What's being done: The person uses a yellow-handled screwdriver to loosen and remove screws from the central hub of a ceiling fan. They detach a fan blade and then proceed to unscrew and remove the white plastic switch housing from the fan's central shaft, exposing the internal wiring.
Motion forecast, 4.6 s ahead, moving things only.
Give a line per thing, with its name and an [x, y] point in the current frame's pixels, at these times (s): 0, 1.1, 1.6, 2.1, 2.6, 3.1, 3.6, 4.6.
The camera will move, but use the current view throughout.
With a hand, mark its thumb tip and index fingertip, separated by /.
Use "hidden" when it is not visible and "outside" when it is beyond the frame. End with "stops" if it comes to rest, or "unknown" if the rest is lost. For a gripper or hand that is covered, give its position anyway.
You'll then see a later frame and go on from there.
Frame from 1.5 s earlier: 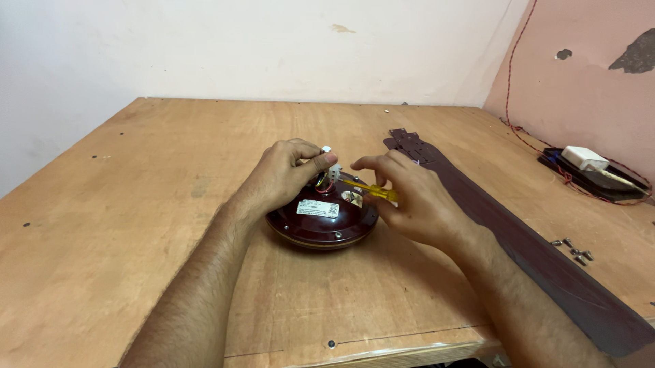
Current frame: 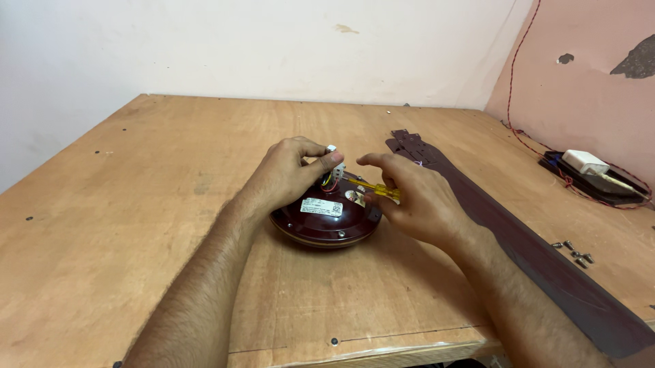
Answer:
yellow-handled screwdriver: [375, 188] [363, 193] stops
left hand: [342, 157]/[329, 160] [313, 190]/[319, 131] [311, 177]/[313, 170] [311, 172]/[306, 176] [305, 176]/[303, 167] [310, 175]/[311, 166] [310, 176]/[308, 163] [329, 152]/[330, 154]
right hand: [370, 198]/[363, 162] [350, 199]/[348, 160] [349, 197]/[348, 175] [349, 197]/[347, 178] [350, 198]/[348, 180] [351, 197]/[349, 180] [350, 198]/[357, 176] [372, 199]/[371, 194]

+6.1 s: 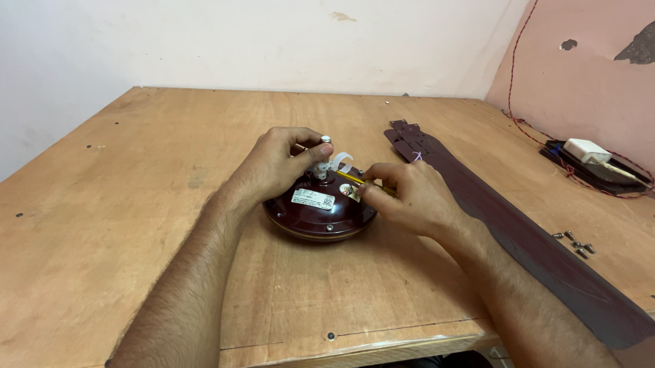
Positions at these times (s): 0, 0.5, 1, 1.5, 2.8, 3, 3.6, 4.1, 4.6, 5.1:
yellow-handled screwdriver: [359, 182] [355, 174] [368, 178] [349, 173] [353, 177] [367, 181] [355, 177] [382, 167] [365, 179] [360, 183]
left hand: [329, 149]/[324, 146] [331, 151]/[324, 146] [329, 147]/[324, 143] [330, 147]/[324, 145] [330, 151]/[326, 147] [330, 151]/[326, 148] [331, 151]/[325, 146] [342, 170]/[323, 132] [329, 186]/[326, 120] [329, 182]/[324, 117]
right hand: [368, 191]/[368, 182] [361, 177]/[373, 185] [358, 182]/[370, 174] [362, 176]/[386, 189] [362, 180]/[375, 186] [352, 185]/[366, 163] [360, 176]/[362, 158] [376, 171]/[378, 158] [345, 185]/[347, 171] [348, 186]/[348, 168]

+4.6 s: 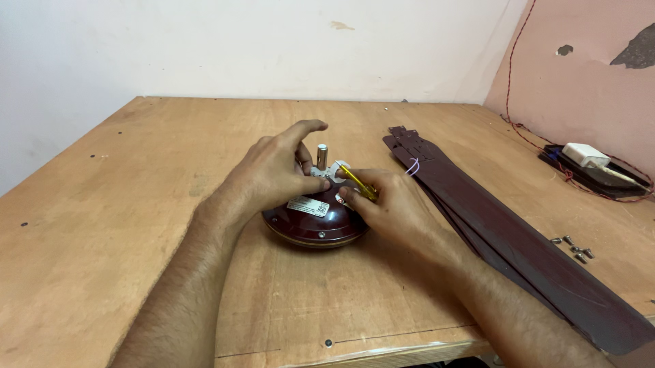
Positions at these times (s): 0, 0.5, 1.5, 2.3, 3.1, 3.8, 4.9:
yellow-handled screwdriver: [360, 185] [356, 189] [349, 187] [348, 185] [361, 190] [373, 189] [373, 181]
left hand: [325, 193]/[320, 127] [324, 188]/[318, 124] [325, 193]/[313, 165] [327, 193]/[312, 167] [329, 196]/[313, 172] [318, 195]/[316, 168] [330, 189]/[316, 160]
right hand: [340, 191]/[343, 177] [344, 192]/[344, 174] [366, 185]/[364, 184] [361, 186]/[365, 185] [349, 196]/[366, 185] [364, 193]/[372, 181] [372, 191]/[374, 170]

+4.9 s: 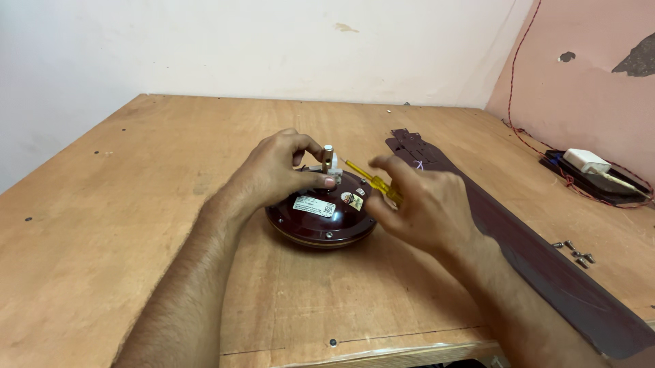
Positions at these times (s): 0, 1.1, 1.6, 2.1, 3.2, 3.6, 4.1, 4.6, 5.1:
yellow-handled screwdriver: [378, 183] [374, 194] [368, 180] [360, 178] [383, 185] [380, 182] [376, 187] [359, 180] [376, 196]
right hand: [376, 192]/[379, 172] [376, 202]/[379, 191] [377, 192]/[375, 174] [374, 193]/[372, 179] [378, 186]/[385, 173] [373, 192]/[386, 172] [370, 195]/[388, 185] [377, 186]/[402, 207] [365, 199]/[380, 195]

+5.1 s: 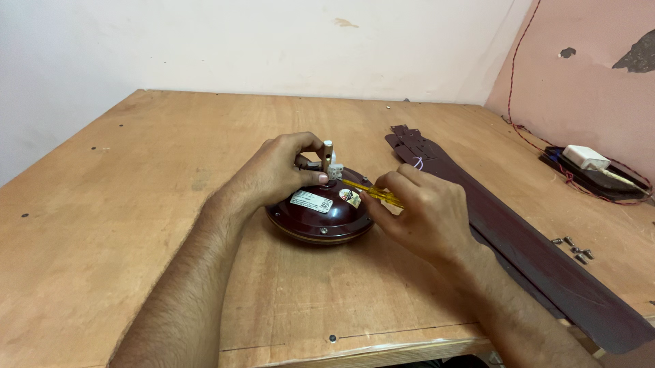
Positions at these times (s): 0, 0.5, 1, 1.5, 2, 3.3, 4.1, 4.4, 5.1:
yellow-handled screwdriver: [377, 192] [375, 194] [359, 188] [368, 192] [374, 188] [378, 189] [359, 183] [377, 187] [368, 187]
right hand: [365, 195]/[381, 191] [366, 195]/[383, 195] [370, 194]/[380, 198] [365, 198]/[385, 201] [371, 204]/[381, 177] [369, 196]/[378, 182] [368, 192]/[378, 180] [374, 193]/[380, 182] [381, 179]/[380, 182]

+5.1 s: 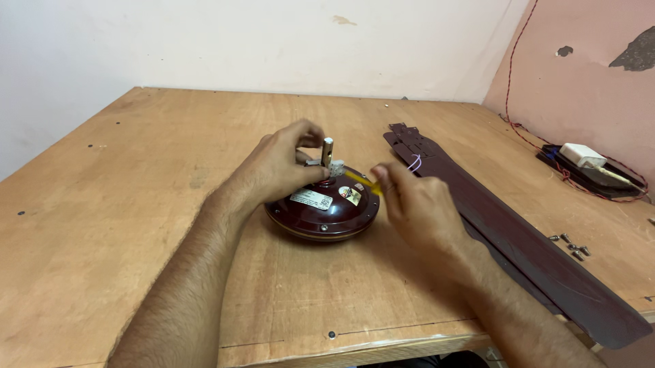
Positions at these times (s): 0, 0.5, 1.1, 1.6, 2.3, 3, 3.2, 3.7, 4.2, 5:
yellow-handled screwdriver: [369, 184] [383, 178] [355, 183] [354, 182] [355, 182] [352, 178] [366, 186] [350, 180] [352, 185] [361, 191]
left hand: [326, 176]/[324, 142] [331, 192]/[330, 138] [320, 184]/[313, 162] [328, 187]/[312, 170] stops
right hand: [382, 176]/[382, 179] [370, 181]/[379, 166] [362, 188]/[369, 182] [361, 188]/[370, 181] [361, 187]/[371, 182] [360, 191]/[362, 179] [360, 192]/[367, 169] [361, 191]/[366, 161] [364, 195]/[365, 165] [363, 201]/[361, 160]

